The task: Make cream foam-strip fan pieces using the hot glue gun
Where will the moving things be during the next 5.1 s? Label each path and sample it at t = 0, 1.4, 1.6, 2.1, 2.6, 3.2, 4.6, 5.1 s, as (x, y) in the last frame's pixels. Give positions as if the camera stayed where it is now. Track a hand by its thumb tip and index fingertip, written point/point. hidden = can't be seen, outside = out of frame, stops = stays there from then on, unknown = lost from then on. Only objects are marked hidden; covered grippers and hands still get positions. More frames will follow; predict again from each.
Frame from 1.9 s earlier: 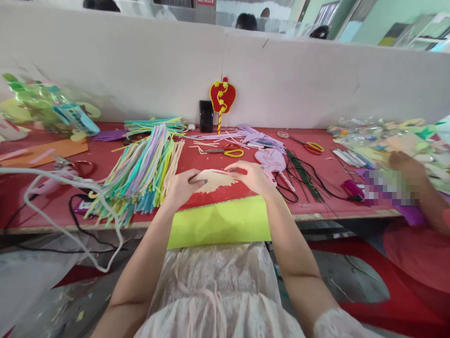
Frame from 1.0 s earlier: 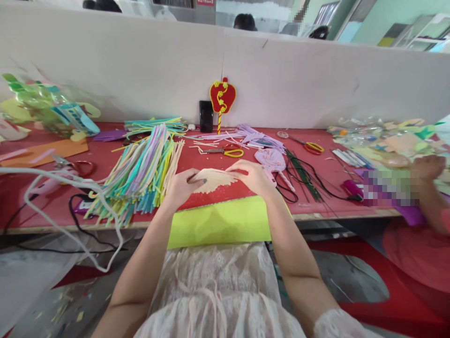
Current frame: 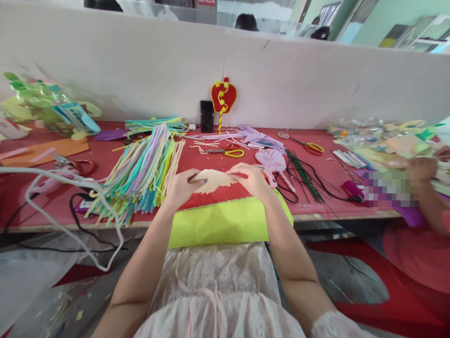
cream strip fan piece: (213, 180) (212, 183) (212, 183) (212, 183) (212, 182) (212, 179) (209, 170) (206, 154)
left hand: (204, 181)/(202, 179) (209, 175)/(209, 176) (208, 175)/(209, 176) (209, 175)/(209, 175) (207, 174)/(207, 175) (203, 172)/(203, 174) (199, 162)/(199, 164) (196, 154)/(197, 158)
right hand: (230, 176)/(226, 174) (222, 178)/(215, 170) (222, 178)/(214, 169) (222, 178)/(215, 171) (228, 178)/(223, 171) (239, 176)/(232, 170) (240, 172)/(246, 156) (209, 198)/(204, 189)

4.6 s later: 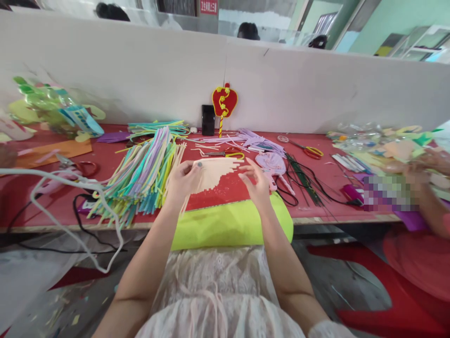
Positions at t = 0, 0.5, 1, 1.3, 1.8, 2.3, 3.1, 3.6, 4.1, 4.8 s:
cream strip fan piece: (210, 173) (208, 157) (217, 160) (217, 162) (216, 166) (218, 167) (218, 167) (218, 167) (215, 169) (215, 170)
left hand: (201, 165)/(200, 167) (198, 157)/(198, 160) (209, 165)/(206, 165) (211, 172)/(208, 172) (211, 176)/(208, 177) (206, 172)/(209, 174) (213, 178)/(212, 177) (214, 179)/(212, 177) (211, 177)/(209, 174) (210, 176)/(207, 173)
right hand: (241, 175)/(246, 159) (210, 200)/(205, 191) (223, 177)/(222, 181) (227, 169)/(225, 171) (224, 172)/(224, 172) (219, 176)/(217, 175) (220, 175)/(218, 175) (221, 175)/(219, 175) (219, 176)/(218, 177) (226, 171)/(224, 175)

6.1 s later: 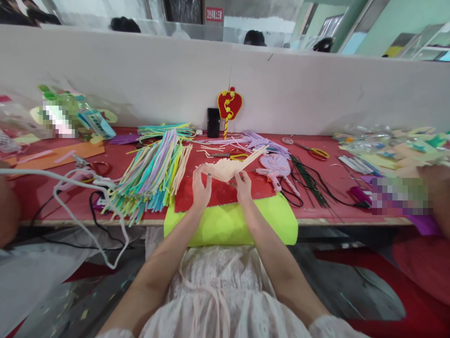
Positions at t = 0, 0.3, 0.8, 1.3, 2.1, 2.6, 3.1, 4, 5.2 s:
cream strip fan piece: (224, 170) (226, 167) (224, 179) (224, 181) (227, 168) (224, 172) (220, 171) stops
left hand: (210, 175)/(207, 167) (210, 174)/(203, 166) (212, 178)/(214, 172) (216, 179)/(215, 175) (226, 207)/(227, 190) (216, 197)/(218, 187) (214, 181)/(215, 184) stops
right hand: (236, 172)/(236, 173) (238, 171)/(238, 171) (237, 176)/(237, 175) (237, 176)/(236, 176) (237, 171)/(237, 170) (233, 172)/(233, 171) (223, 177)/(223, 179) (220, 179)/(220, 181) (219, 181)/(219, 184)

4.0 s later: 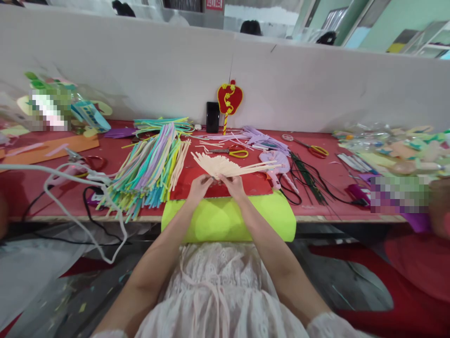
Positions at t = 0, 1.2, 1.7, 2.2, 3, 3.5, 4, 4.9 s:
cream strip fan piece: (220, 167) (218, 168) (219, 179) stops
left hand: (214, 179)/(214, 180) (216, 180)/(215, 181) (212, 191)/(213, 190) (216, 190)/(218, 191) stops
right hand: (219, 175)/(219, 177) (219, 177)/(218, 180) (222, 183)/(226, 193) (223, 191)/(219, 190) (220, 190)/(218, 191) stops

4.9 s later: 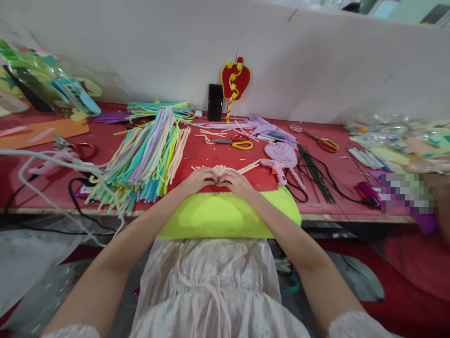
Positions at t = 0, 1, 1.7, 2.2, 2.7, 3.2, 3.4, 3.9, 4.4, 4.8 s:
left hand: (216, 182)/(218, 183) (217, 183)/(218, 184) (218, 183)/(219, 184) (213, 189)/(218, 180) (216, 201)/(220, 186) (217, 201)/(219, 182) (218, 200)/(219, 183) (220, 199)/(220, 181) (220, 196)/(221, 180) (179, 171)/(176, 169)
right hand: (220, 184)/(218, 185) (220, 185)/(219, 185) (219, 183)/(218, 186) (231, 186)/(226, 181) (228, 197)/(222, 185) stops

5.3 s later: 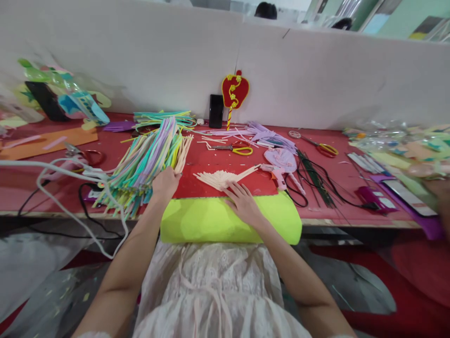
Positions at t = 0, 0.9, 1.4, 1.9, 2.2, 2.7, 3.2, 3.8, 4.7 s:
long cream strip: hidden (178, 158) (185, 131) (255, 177) (259, 184) (247, 183) (245, 188) (239, 186) (233, 191)
left hand: (180, 175)/(175, 176) (172, 160)/(172, 165) (182, 163)/(178, 169) (219, 198)/(217, 201) (218, 191)/(215, 189) (220, 182)/(219, 178) (225, 187)/(225, 186) (223, 185)/(222, 185) (229, 191)/(228, 194)
right hand: (227, 201)/(223, 189) (227, 201)/(223, 189) (227, 201)/(223, 188) (238, 186)/(232, 187) (242, 184)/(240, 187) (244, 182)/(243, 181) (231, 188)/(230, 187) (233, 187)/(232, 186) (232, 192)/(230, 196)

